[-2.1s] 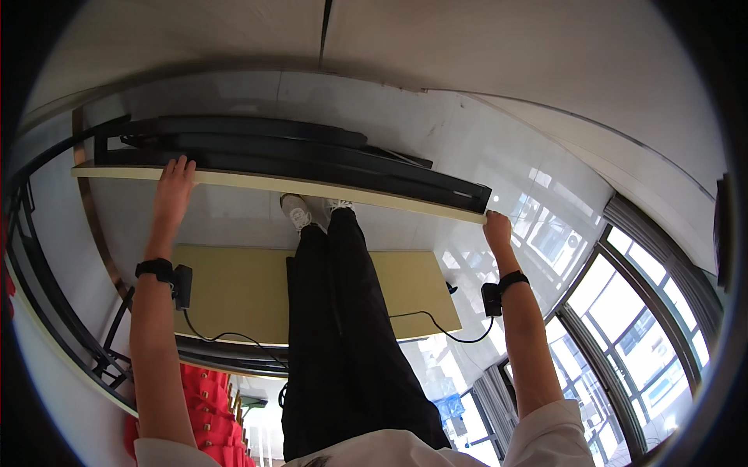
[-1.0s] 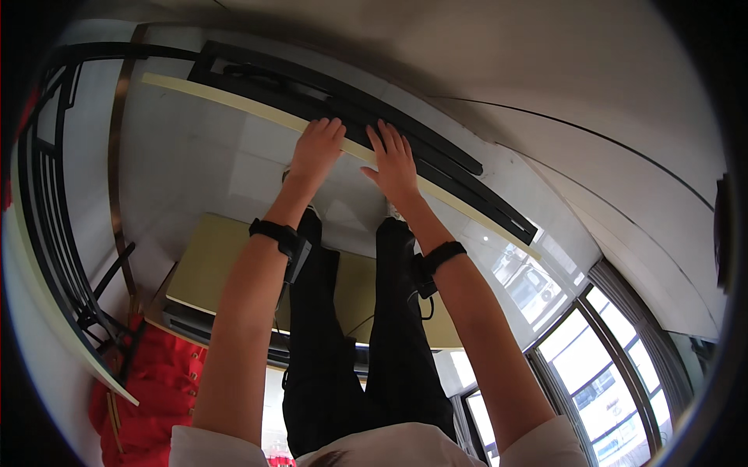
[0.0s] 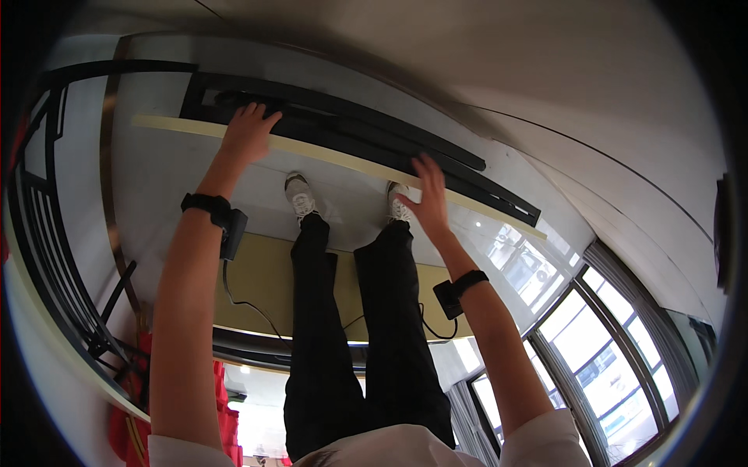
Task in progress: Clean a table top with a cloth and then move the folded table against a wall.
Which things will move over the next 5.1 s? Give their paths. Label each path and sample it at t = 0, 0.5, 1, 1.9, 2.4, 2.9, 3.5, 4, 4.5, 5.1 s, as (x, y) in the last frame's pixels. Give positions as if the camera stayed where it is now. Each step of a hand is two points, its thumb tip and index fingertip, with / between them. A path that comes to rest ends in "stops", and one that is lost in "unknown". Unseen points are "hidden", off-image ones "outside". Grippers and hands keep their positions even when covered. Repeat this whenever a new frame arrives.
folding table with pale yellow top and black legs: (345, 142) (361, 152) (362, 159) (362, 164) (364, 172) (371, 187) (362, 182) (350, 187) (349, 211) (344, 224)
left hand: (258, 137)/(278, 111) (245, 147)/(268, 117) (238, 152)/(260, 126) (233, 176)/(248, 148) (241, 181)/(257, 153) (235, 195)/(250, 167) (234, 186)/(252, 160) (232, 178)/(253, 153) (233, 198)/(254, 174) (230, 221)/(247, 196)
right hand: (398, 197)/(414, 162) (477, 219)/(489, 174) (482, 214)/(486, 170) (479, 206)/(480, 161) (483, 212)/(486, 168) (475, 222)/(479, 181) (474, 225)/(479, 184) (461, 245)/(472, 205) unknown

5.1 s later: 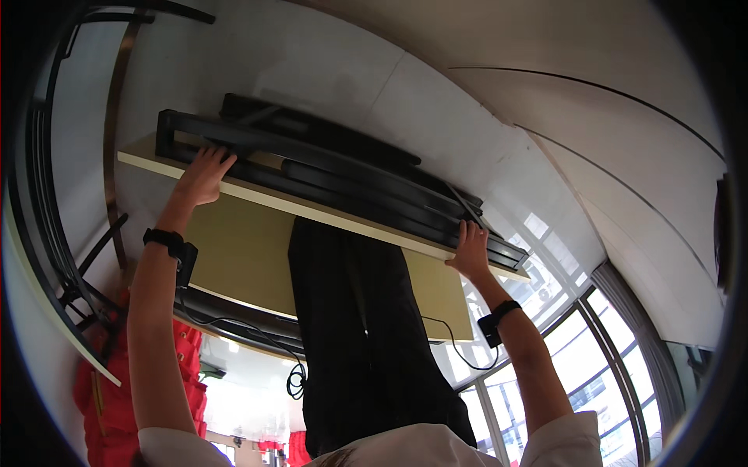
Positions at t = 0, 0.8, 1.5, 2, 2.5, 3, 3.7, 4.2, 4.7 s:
folding table with pale yellow top and black legs: (331, 196) (322, 174) (377, 201) (384, 197) (402, 216) (404, 192) (406, 165) (412, 170) (419, 183)
left hand: (209, 181)/(230, 156) (352, 218)/(365, 187) (428, 240)/(414, 229) (429, 232)/(415, 223) (421, 235)/(403, 229) (481, 253)/(466, 249) (501, 231)/(512, 232) (496, 231)/(492, 233) (494, 231)/(477, 225)
right hand: (446, 263)/(464, 222) (450, 257)/(467, 216) (458, 260)/(462, 209) (472, 260)/(482, 215) (469, 262)/(475, 218) (472, 251)/(481, 208) (483, 238)/(497, 189) (485, 234)/(494, 185) (485, 229)/(493, 177)

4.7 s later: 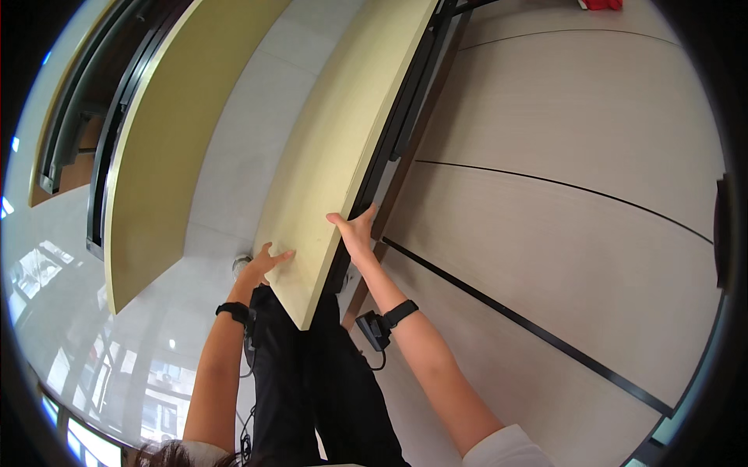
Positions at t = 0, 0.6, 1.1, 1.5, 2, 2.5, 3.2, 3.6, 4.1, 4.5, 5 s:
folding table with pale yellow top and black legs: (345, 134) (335, 139) (304, 155) (335, 170) (319, 171) (331, 173) (330, 189) (345, 176) (356, 182) stops
left hand: (293, 252)/(268, 243) (257, 247)/(238, 243) (245, 256)/(257, 269) (268, 258)/(279, 264) (240, 257)/(245, 265) (229, 246)/(239, 253) (224, 220)/(221, 232) (228, 219)/(231, 234) (230, 219)/(234, 225) (230, 220)/(234, 225) (230, 226)/(230, 229)
right hand: (327, 216)/(374, 206) (336, 219)/(376, 204) (311, 222)/(353, 203) (333, 224)/(376, 208) (326, 222)/(365, 211) (354, 223)/(378, 213) (375, 233)/(377, 222) (384, 234)/(377, 221) (388, 232)/(375, 219) (389, 234)/(376, 220) (388, 238)/(371, 226)

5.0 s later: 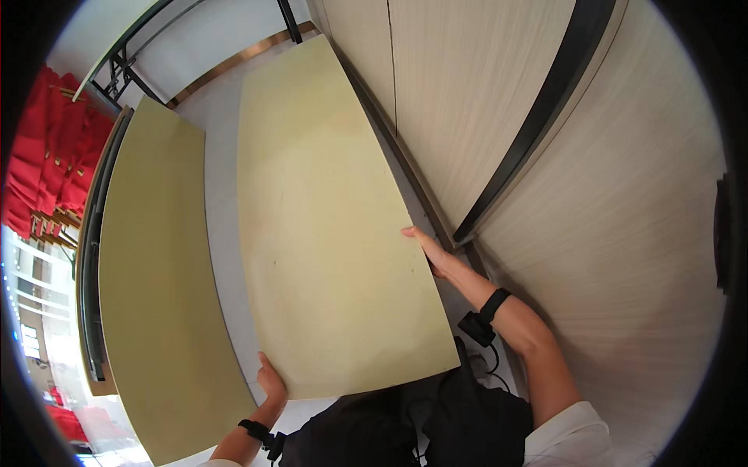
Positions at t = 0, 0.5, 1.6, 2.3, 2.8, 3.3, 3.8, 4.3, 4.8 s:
folding table with pale yellow top and black legs: (327, 216) (328, 216) (334, 235) (327, 228) (308, 206) (311, 212) stops
left hand: (259, 353)/(278, 359) (259, 356)/(277, 364) (258, 358)/(276, 368) (257, 356)/(274, 365) (267, 357)/(281, 366) (271, 363)/(290, 365) (272, 361)/(287, 366) (265, 355)/(281, 367) (269, 371)/(283, 379)
right hand: (403, 230)/(392, 240) (408, 233)/(396, 245) (406, 237)/(404, 235) (401, 237)/(405, 226) (420, 286)/(435, 275) (423, 275)/(440, 262) (419, 277)/(439, 264) (415, 282)/(429, 275) (433, 307)/(439, 309)

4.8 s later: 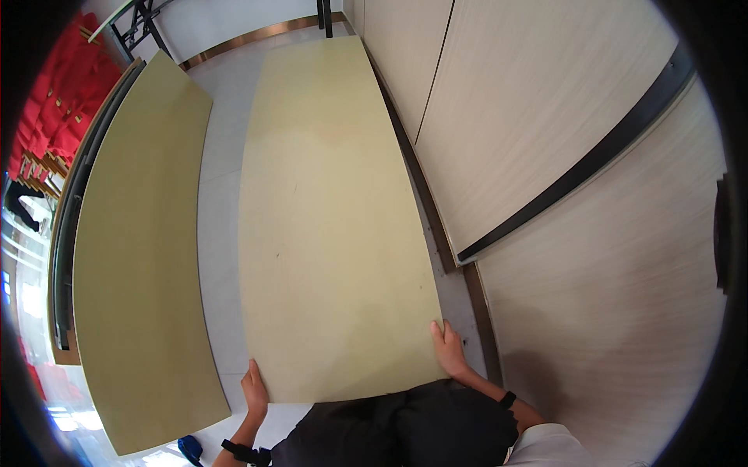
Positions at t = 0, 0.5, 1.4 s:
folding table with pale yellow top and black legs: (327, 204) (331, 189) (340, 187)
left hand: (250, 362)/(262, 371) (260, 343)/(273, 353) (274, 339)/(288, 345)
right hand: (431, 325)/(435, 326) (441, 292)/(444, 298) (458, 303)/(456, 309)

